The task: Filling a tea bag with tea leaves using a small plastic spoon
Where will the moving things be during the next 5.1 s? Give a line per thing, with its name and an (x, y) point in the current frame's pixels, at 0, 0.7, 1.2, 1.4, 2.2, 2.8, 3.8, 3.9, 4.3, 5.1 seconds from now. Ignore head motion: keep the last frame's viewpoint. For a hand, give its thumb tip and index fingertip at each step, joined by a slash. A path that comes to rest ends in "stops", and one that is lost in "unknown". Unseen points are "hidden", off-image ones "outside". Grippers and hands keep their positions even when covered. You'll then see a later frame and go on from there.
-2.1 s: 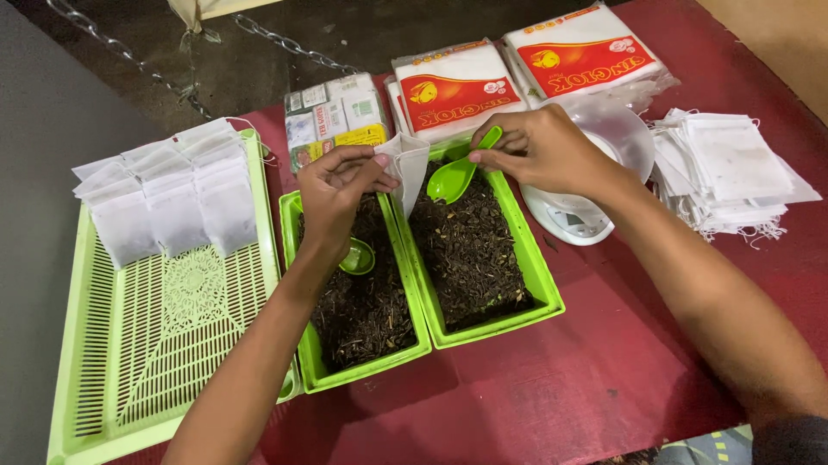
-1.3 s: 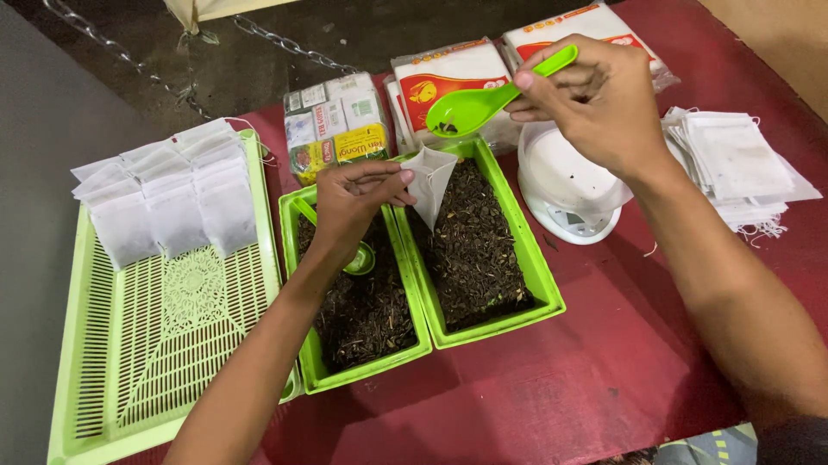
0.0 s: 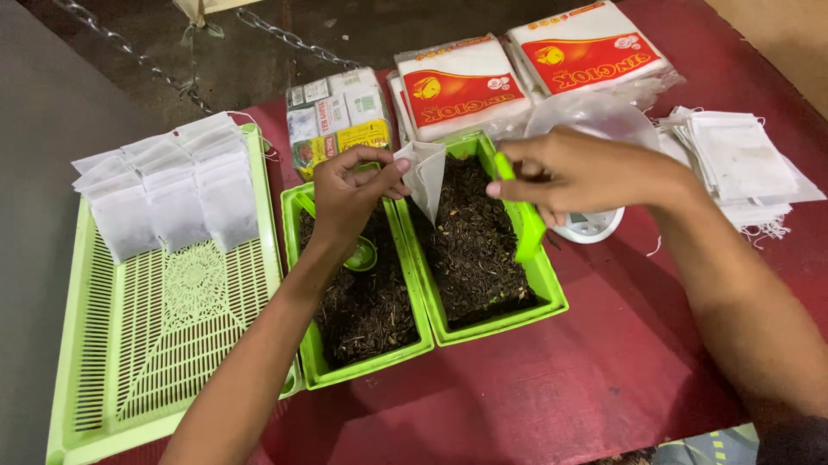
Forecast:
white tea bag: (423, 177) (413, 168) (415, 174) (416, 174) (429, 177) (427, 176) (428, 179) (428, 180) (431, 178) (436, 190)
green plastic spoon: (521, 213) (472, 176) (493, 186) (498, 188) (497, 172) (504, 151) (489, 166) (491, 165) (505, 145) (484, 125)
left hand: (406, 165)/(397, 164) (385, 153)/(390, 146) (396, 157)/(389, 158) (397, 160)/(389, 160) (403, 166)/(400, 158) (406, 166)/(403, 161) (404, 164)/(399, 159) (404, 165)/(399, 160) (406, 168)/(406, 163) (413, 172)/(417, 168)
right hand: (493, 200)/(530, 198) (475, 180)/(456, 159) (493, 180)/(497, 161) (493, 177)/(507, 165) (497, 159)/(506, 156) (506, 137)/(525, 136) (496, 153)/(498, 149) (500, 149)/(504, 149) (514, 128)/(519, 124) (503, 127)/(505, 108)

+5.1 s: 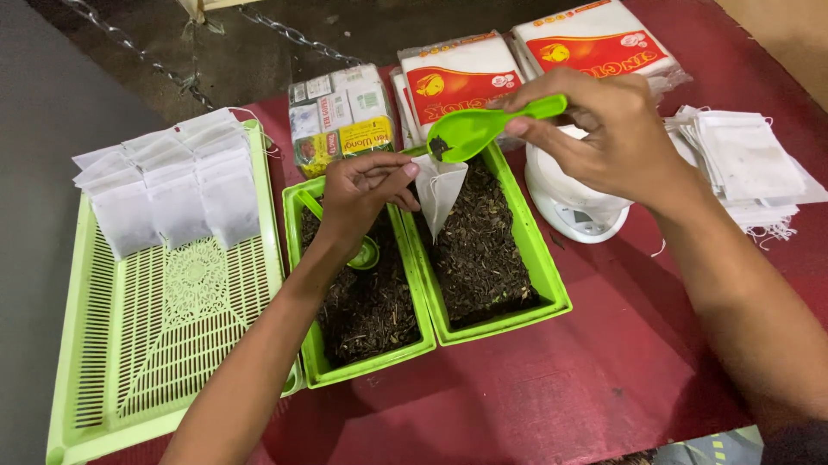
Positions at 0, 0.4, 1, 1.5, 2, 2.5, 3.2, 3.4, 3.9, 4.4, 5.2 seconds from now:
white tea bag: (439, 190) (435, 178) (419, 171) (424, 187) (441, 131) (448, 156) (433, 136) (427, 131) (436, 140) (433, 152) (430, 146)
green plastic spoon: (489, 124) (485, 117) (485, 166) (468, 139) stops
left hand: (416, 171)/(420, 167) (405, 163)/(409, 156) (390, 150)/(397, 143) (401, 162)/(415, 156) (399, 171)/(425, 159) (441, 195)/(431, 165) (439, 182)/(441, 182) (433, 178)/(440, 188) (433, 177)/(438, 191) (429, 174)/(429, 161) (428, 169)/(427, 176)
right hand: (508, 127)/(509, 107) (512, 125)/(510, 109) (487, 159)/(477, 140) (459, 199)/(433, 162) (460, 164)/(441, 143) (456, 180)/(444, 171) (455, 174)/(445, 157) (450, 172)/(447, 165) (448, 191)/(438, 167) (457, 179)/(445, 179) (447, 184)/(449, 167)

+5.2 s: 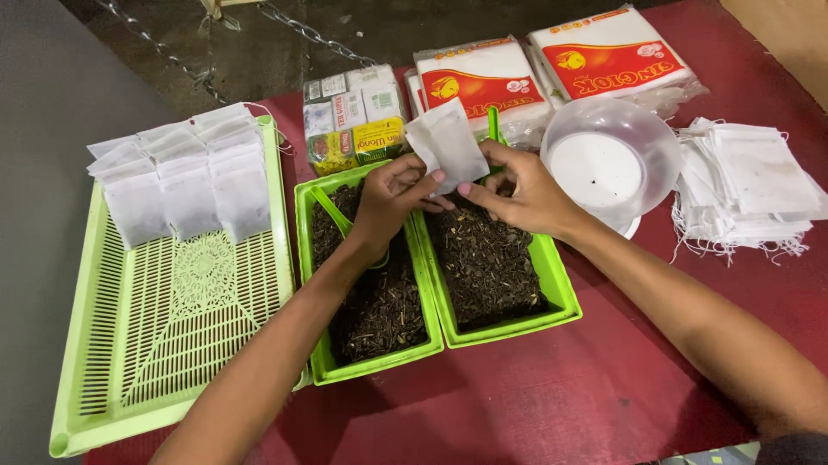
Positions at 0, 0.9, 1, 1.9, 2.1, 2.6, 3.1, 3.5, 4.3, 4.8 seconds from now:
white tea bag: (446, 146) (446, 135) (447, 138) (454, 189) (444, 180) (436, 176) (449, 170) (449, 171) (447, 166) (433, 154)
left hand: (443, 169)/(441, 176) (445, 175)/(450, 174) (442, 175)/(448, 172) (445, 194)/(444, 168) (440, 187)/(436, 165) (443, 193)/(434, 166) (445, 185)/(429, 152) (442, 171)/(441, 152) (427, 154)/(423, 146) (409, 142)/(408, 144)
right hand: (462, 185)/(464, 168) (469, 175)/(454, 152) (475, 180)/(456, 157) (475, 185)/(462, 170) (466, 194)/(454, 165) (480, 174)/(452, 156) (473, 179)/(466, 170) (473, 177)/(472, 177) (461, 202)/(475, 159) (470, 191)/(473, 190)

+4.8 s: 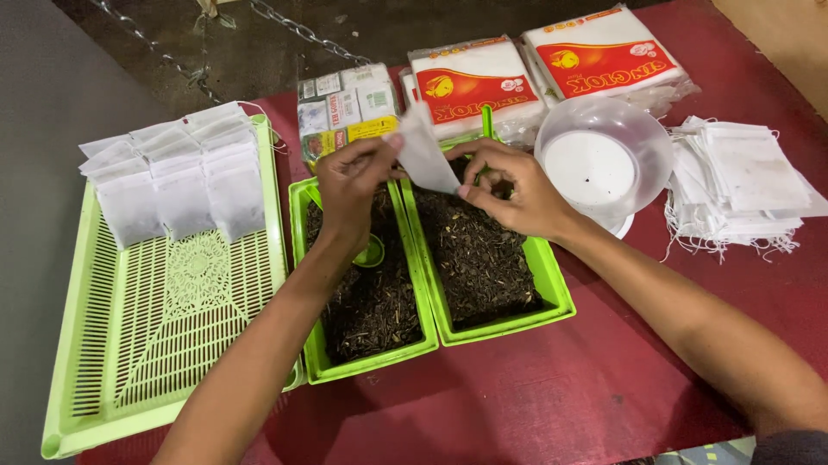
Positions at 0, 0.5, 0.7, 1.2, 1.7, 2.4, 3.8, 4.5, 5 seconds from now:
white tea bag: (426, 152) (436, 172) (437, 162) (429, 158) (425, 155) (428, 158) stops
green plastic spoon: (488, 137) (488, 152) (475, 153) (483, 156) (477, 157) (498, 182) (493, 173) (495, 259) (467, 243)
left hand: (401, 141)/(401, 142) (415, 158)/(414, 141) (419, 159)/(425, 140) (415, 152)/(403, 121) (401, 144)/(399, 135) (409, 151)/(412, 144) stops
right hand: (463, 189)/(466, 188) (479, 160)/(492, 94) (469, 167)/(480, 93) (497, 146)/(491, 138) (484, 169)/(473, 163) (509, 180)/(518, 155) (493, 143)/(500, 137) (493, 262)/(479, 248) (478, 243)/(456, 235)

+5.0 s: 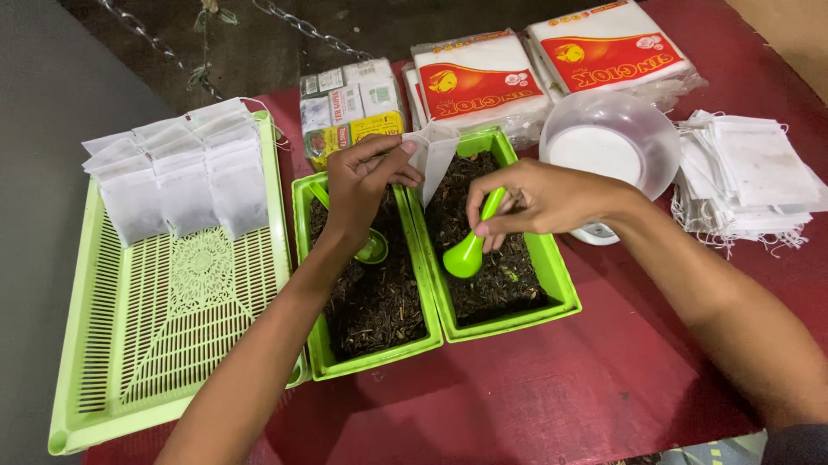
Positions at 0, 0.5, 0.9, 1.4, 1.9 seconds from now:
white tea bag: (432, 158) (426, 155) (420, 148) (401, 134) (412, 142)
green plastic spoon: (472, 239) (487, 168) (500, 169) (464, 188) (506, 160)
left hand: (409, 145)/(413, 138) (400, 141)/(404, 137) (401, 139)/(399, 136) (377, 124)/(379, 126) (392, 136)/(392, 132)
right hand: (483, 239)/(461, 231) (496, 163)/(485, 151) (504, 166)/(491, 149) (476, 191)/(457, 178) (516, 148)/(498, 136)

